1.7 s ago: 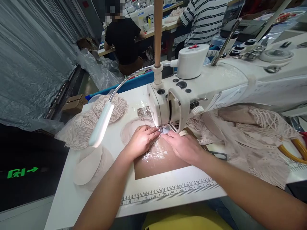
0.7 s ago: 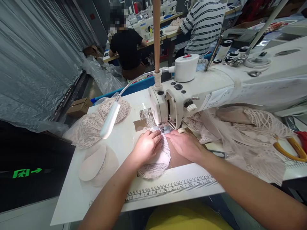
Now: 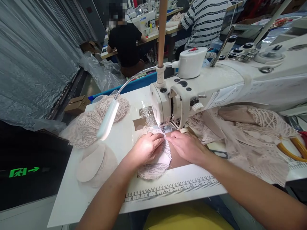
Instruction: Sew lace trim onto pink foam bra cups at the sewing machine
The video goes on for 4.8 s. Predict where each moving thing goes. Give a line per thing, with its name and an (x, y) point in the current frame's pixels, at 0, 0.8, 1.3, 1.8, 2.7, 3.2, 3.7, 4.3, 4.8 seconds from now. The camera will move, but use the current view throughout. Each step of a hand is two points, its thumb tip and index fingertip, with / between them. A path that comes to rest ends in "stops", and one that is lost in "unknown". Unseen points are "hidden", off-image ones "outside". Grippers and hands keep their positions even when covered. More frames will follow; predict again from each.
pink foam bra cup with lace: (153, 157) (152, 149) (151, 144) (148, 139) (146, 136) stops
left hand: (163, 146)/(167, 140) (156, 144)/(164, 136) (157, 142)/(165, 137) (160, 140)/(163, 133) (160, 147)/(162, 141) (158, 145)/(161, 141) (153, 143)/(161, 140) (156, 143)/(163, 140) (160, 147)/(165, 141)
right hand: (173, 140)/(167, 141) (171, 138)/(165, 138) (171, 138)/(164, 136) (171, 139)/(164, 138) (172, 140)/(165, 139) (171, 145)/(160, 145) (170, 142)/(163, 144) (171, 143)/(163, 143) (173, 144)/(166, 144)

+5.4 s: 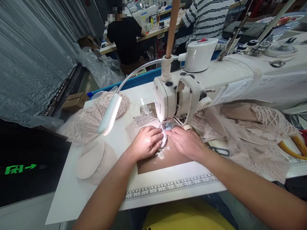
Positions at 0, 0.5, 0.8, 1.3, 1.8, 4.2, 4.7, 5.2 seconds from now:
pink foam bra cup with lace: (146, 133) (147, 131) (147, 132) (145, 131) (144, 130) (132, 127) (129, 128) (129, 128)
pink foam bra cup with lace: (95, 162) (95, 162) (95, 162) (95, 162) (95, 162) (95, 162) (101, 183) (167, 165)
left hand: (162, 142)/(166, 136) (163, 141)/(167, 135) (164, 141)/(167, 135) (163, 147)/(164, 134) (163, 142)/(161, 142) (129, 129)/(124, 123) (89, 178)/(91, 176) (161, 153)/(167, 136)
right hand: (174, 136)/(166, 133) (173, 139)/(165, 138) (174, 139)/(166, 139) (174, 136)/(166, 133) (168, 137)/(167, 139) unknown

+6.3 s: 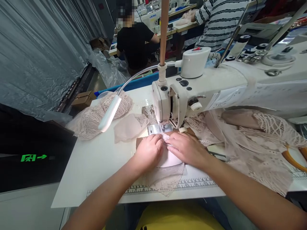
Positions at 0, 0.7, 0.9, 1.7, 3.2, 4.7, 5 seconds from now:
pink foam bra cup with lace: (164, 161) (157, 152) (154, 150) (153, 147) (149, 141) (151, 145) (151, 145)
left hand: (162, 146)/(164, 143) (160, 142)/(163, 131) (156, 138)/(162, 132) (161, 142)/(165, 139) (154, 140)/(153, 135) (161, 138)/(159, 143) (160, 139)/(159, 141)
right hand: (169, 145)/(167, 144) (168, 142)/(166, 136) (171, 140)/(166, 136) (172, 139)/(169, 144) (167, 146)/(166, 146) (172, 137)/(168, 140) (171, 139)/(167, 143)

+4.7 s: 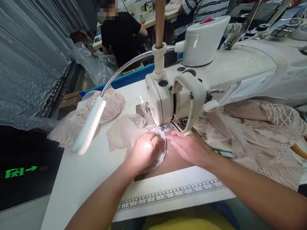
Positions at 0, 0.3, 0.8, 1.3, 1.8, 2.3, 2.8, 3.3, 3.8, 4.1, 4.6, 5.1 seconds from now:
pink foam bra cup with lace: (150, 149) (150, 149) (149, 149) (150, 148) (148, 148) (149, 147) (149, 144) (149, 145) (148, 145) (146, 143) (148, 144) (150, 147)
left hand: (161, 141)/(159, 146) (160, 142)/(159, 144) (161, 140)/(160, 144) (161, 142)/(164, 139) (165, 144)/(167, 137) (143, 136)/(137, 137) (149, 141)/(147, 134) (153, 144)/(150, 138) (145, 142)/(147, 136) (161, 147)/(165, 140) (157, 146)/(164, 138) (158, 145)/(164, 136)
right hand: (173, 139)/(168, 142) (172, 141)/(168, 145) (173, 139)/(166, 141) (173, 145)/(167, 146) (173, 145)/(166, 146) (169, 150)/(165, 149) (168, 161)/(164, 158) (167, 155)/(162, 149) (166, 155)/(166, 152) (167, 155)/(165, 153) (172, 140)/(165, 138) (174, 139)/(166, 137)

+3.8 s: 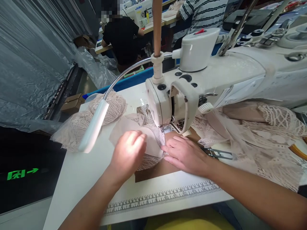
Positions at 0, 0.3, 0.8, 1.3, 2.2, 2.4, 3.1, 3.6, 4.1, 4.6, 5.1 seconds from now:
pink foam bra cup with lace: (149, 146) (147, 144) (149, 145) (151, 148) (149, 143) (148, 142) (147, 139) (147, 139) (147, 138) stops
left hand: (146, 143)/(148, 137) (162, 148)/(165, 141) (158, 147)/(165, 139) (159, 146)/(165, 137) (158, 143)/(163, 134) (158, 143)/(163, 133) (161, 150)/(157, 144) (155, 145)/(153, 149) (159, 151)/(164, 142) (160, 149)/(164, 137) (158, 154)/(163, 147)
right hand: (167, 156)/(166, 153) (168, 156)/(165, 154) (172, 141)/(166, 139) (174, 140)/(166, 138) (173, 139)/(168, 140) (172, 139)/(166, 141) (175, 139)/(166, 139) (173, 141)/(165, 141) (176, 144)/(166, 145) (173, 140)/(165, 137) (175, 149)/(164, 150)

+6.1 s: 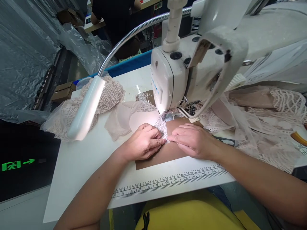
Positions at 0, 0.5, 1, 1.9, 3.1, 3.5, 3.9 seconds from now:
pink foam bra cup with lace: (147, 124) (147, 122) (147, 122) (147, 121) (148, 126) (152, 129) (152, 129)
left hand: (161, 146)/(168, 142) (161, 134)/(166, 127) (161, 132)/(165, 124) (157, 131)/(165, 125) (161, 139)/(152, 127) (152, 149)/(160, 146) (155, 128)/(147, 138)
right hand: (177, 140)/(169, 140) (176, 139)/(170, 141) (178, 133)/(168, 133) (177, 130)/(169, 130) (177, 125)/(168, 125) (176, 127)/(167, 125) (170, 133)/(167, 123)

